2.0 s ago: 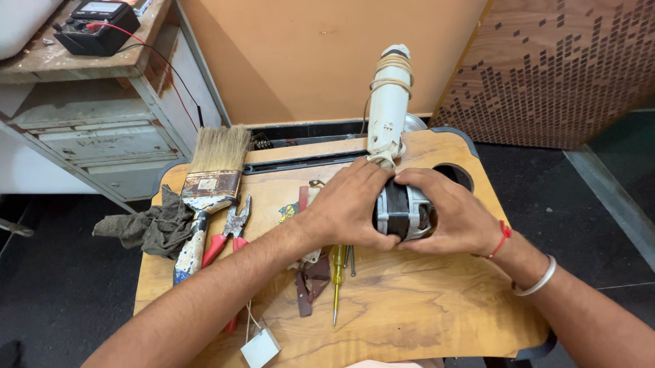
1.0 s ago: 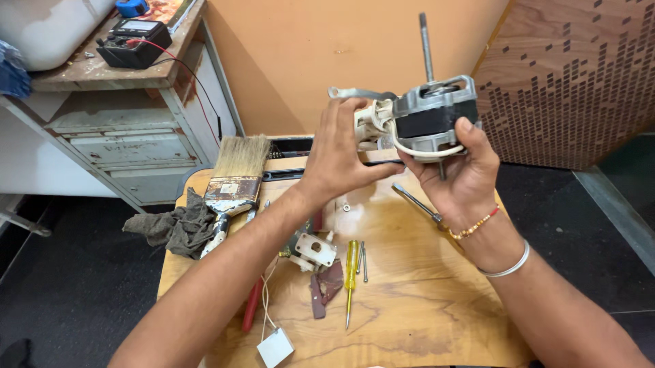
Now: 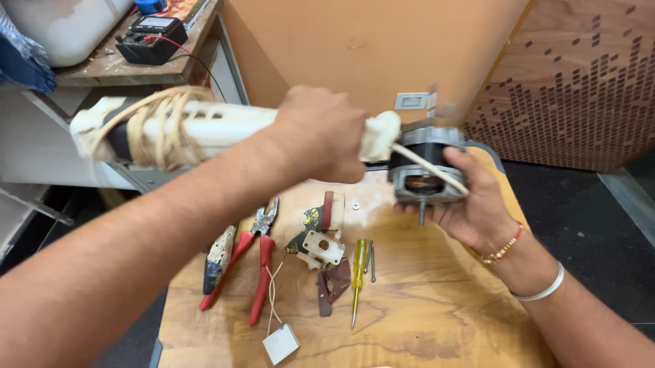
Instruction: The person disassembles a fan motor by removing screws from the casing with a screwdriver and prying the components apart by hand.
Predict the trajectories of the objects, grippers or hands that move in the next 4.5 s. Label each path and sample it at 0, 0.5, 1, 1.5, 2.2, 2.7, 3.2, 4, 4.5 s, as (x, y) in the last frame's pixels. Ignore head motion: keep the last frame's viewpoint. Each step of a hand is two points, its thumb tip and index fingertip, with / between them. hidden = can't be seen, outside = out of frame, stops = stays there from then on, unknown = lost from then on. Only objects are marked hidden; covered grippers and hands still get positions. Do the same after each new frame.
black and silver fan motor: (427, 167) (392, 185) (396, 186) stops
white plastic fan stand wrapped with cord: (225, 133) (241, 191) (251, 209) stops
left hand: (343, 163)/(340, 142) (320, 203)/(306, 189) (369, 202)/(377, 163) (382, 204)/(376, 181) (378, 229)/(369, 194) (415, 217)/(421, 164) (410, 220)/(419, 164) (411, 219)/(419, 161) (418, 211)/(414, 163)
right hand: (450, 149)/(406, 156) (407, 159)/(386, 191) (410, 154)/(393, 184) (415, 174)/(421, 166) (417, 222)/(416, 217) (455, 255)/(481, 240) (499, 274)/(490, 272) (496, 276)/(486, 274) (494, 266)/(486, 263)

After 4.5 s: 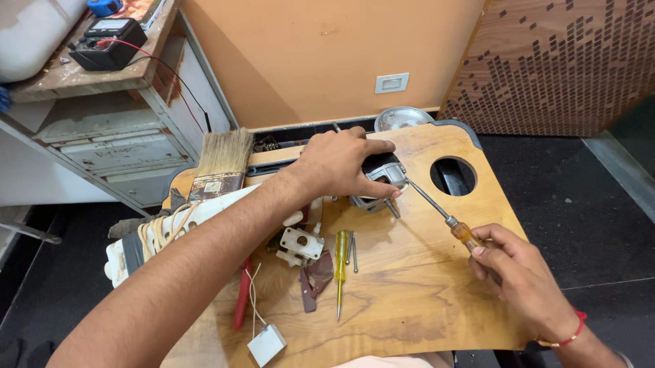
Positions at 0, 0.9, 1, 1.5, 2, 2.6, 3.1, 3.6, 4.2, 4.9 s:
large amber-handled screwdriver: (455, 226) (462, 212) (462, 212) (462, 212) (461, 212) (459, 217) (469, 208) (479, 210) (471, 211) (464, 211)
right hand: (477, 248)/(469, 245) (491, 235)/(476, 232) (491, 235)/(476, 231) (492, 234)/(476, 232) (490, 234)/(476, 231) (480, 218)/(462, 241) (474, 228)/(481, 208) (524, 231)/(521, 217) (497, 235)/(484, 223) (498, 230)/(480, 226)

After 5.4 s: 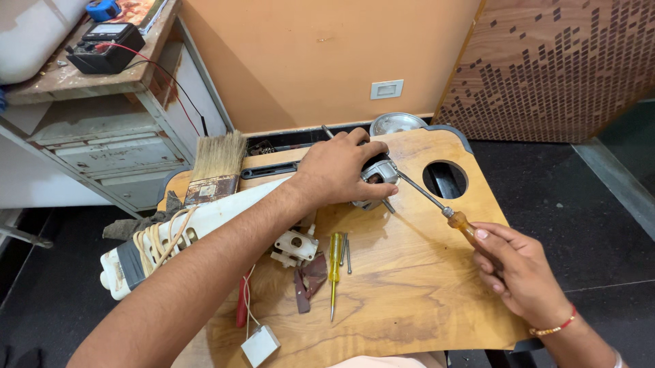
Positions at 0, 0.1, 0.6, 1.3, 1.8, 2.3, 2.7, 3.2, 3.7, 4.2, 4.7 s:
large amber-handled screwdriver: (450, 215) (450, 214) (456, 212) (459, 221) (456, 217) (465, 222) (456, 218) (451, 223) (454, 221) stops
left hand: (392, 194)/(380, 149) (391, 195)/(381, 149) (393, 195)/(382, 152) (445, 220)/(447, 209) (438, 214)/(436, 205) (462, 225)/(445, 215) (438, 216)/(432, 209) (437, 220)/(430, 209) (439, 218)/(432, 210) (433, 216)/(429, 208) (440, 217)/(432, 213)
right hand: (484, 235)/(467, 231) (481, 234)/(465, 231) (476, 240)/(481, 219) (516, 230)/(493, 226) (483, 252)/(485, 246) (498, 247)/(491, 234) (477, 242)/(476, 227) (491, 242)/(464, 240) (507, 234)/(476, 229) (470, 252)/(476, 240) (493, 244)/(484, 228)

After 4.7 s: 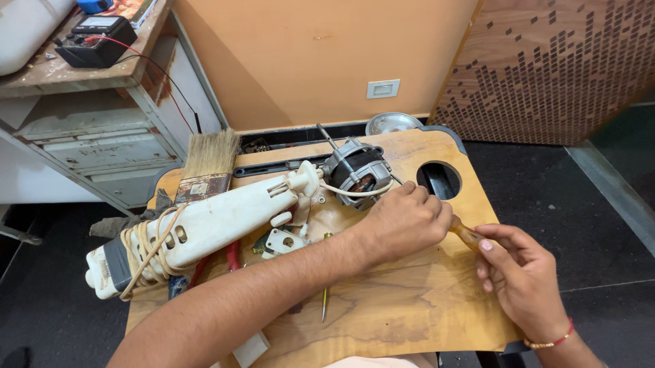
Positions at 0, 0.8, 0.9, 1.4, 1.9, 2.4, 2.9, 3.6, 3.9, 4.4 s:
large amber-handled screwdriver: (452, 222) (449, 225) (449, 227) (451, 226) (448, 227) (452, 229) (452, 230) (449, 234) stops
right hand: (486, 246)/(478, 230) (501, 231)/(461, 235) (485, 239)/(455, 235) (473, 254)/(479, 224) (452, 252)/(452, 237) (476, 261)/(479, 239) (465, 262)/(471, 243) (479, 251)/(482, 224) (472, 245)/(452, 235) (457, 254)/(459, 230)

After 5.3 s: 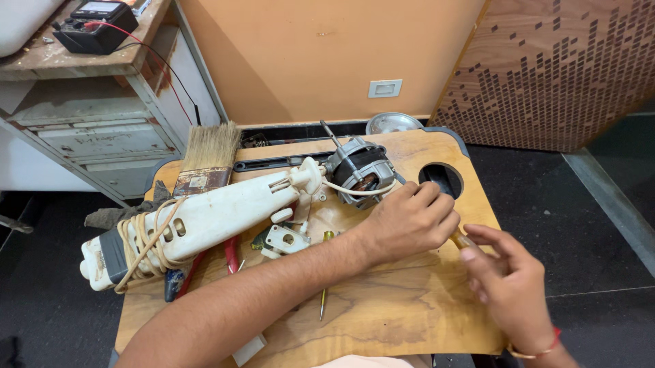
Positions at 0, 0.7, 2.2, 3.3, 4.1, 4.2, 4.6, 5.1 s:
large amber-handled screwdriver: (454, 233) (459, 236) (462, 203) (362, 127) (360, 125) stops
left hand: (439, 223)/(434, 217) (448, 238)/(453, 224) (451, 207)/(476, 191) (379, 145)/(351, 129) stops
right hand: (463, 252)/(466, 230) (466, 255)/(485, 230) (483, 204)/(472, 194) (419, 184)/(400, 176) (430, 178)/(415, 168) (414, 175)/(409, 169) (396, 173)/(399, 173) (395, 170)/(396, 170)

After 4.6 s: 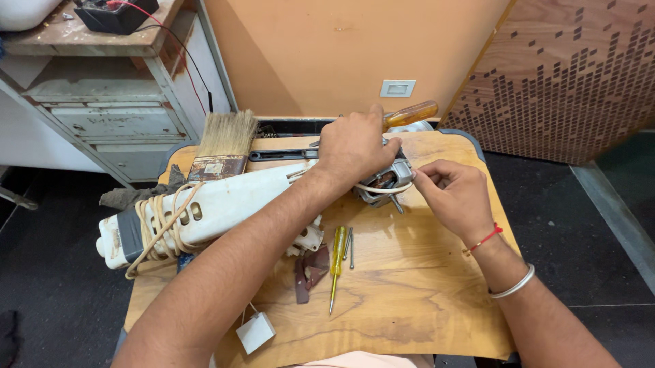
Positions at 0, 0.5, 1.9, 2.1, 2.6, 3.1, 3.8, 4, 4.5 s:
large amber-handled screwdriver: (383, 122) (383, 121) (383, 122) (383, 122) (382, 122) (383, 122) (418, 148) (431, 198) (431, 232)
long metal casing screw: (412, 174) (413, 172) (409, 170) (412, 171) (413, 176) (390, 202) (353, 244) stops
left hand: (397, 142)/(371, 125) (397, 142)/(372, 124) (397, 143)/(374, 125) (397, 144)/(374, 125) (396, 145)/(374, 126) (397, 142)/(374, 122) (419, 161)/(405, 144) (430, 210)/(435, 168) (366, 214)/(396, 139)
right hand: (413, 175)/(416, 175) (413, 172)/(413, 172) (428, 213)/(413, 175) (438, 195)/(429, 164) (414, 176)/(410, 177) (413, 254)/(414, 255) (454, 182)/(464, 163) (440, 221)/(448, 198) (455, 252)/(450, 235)

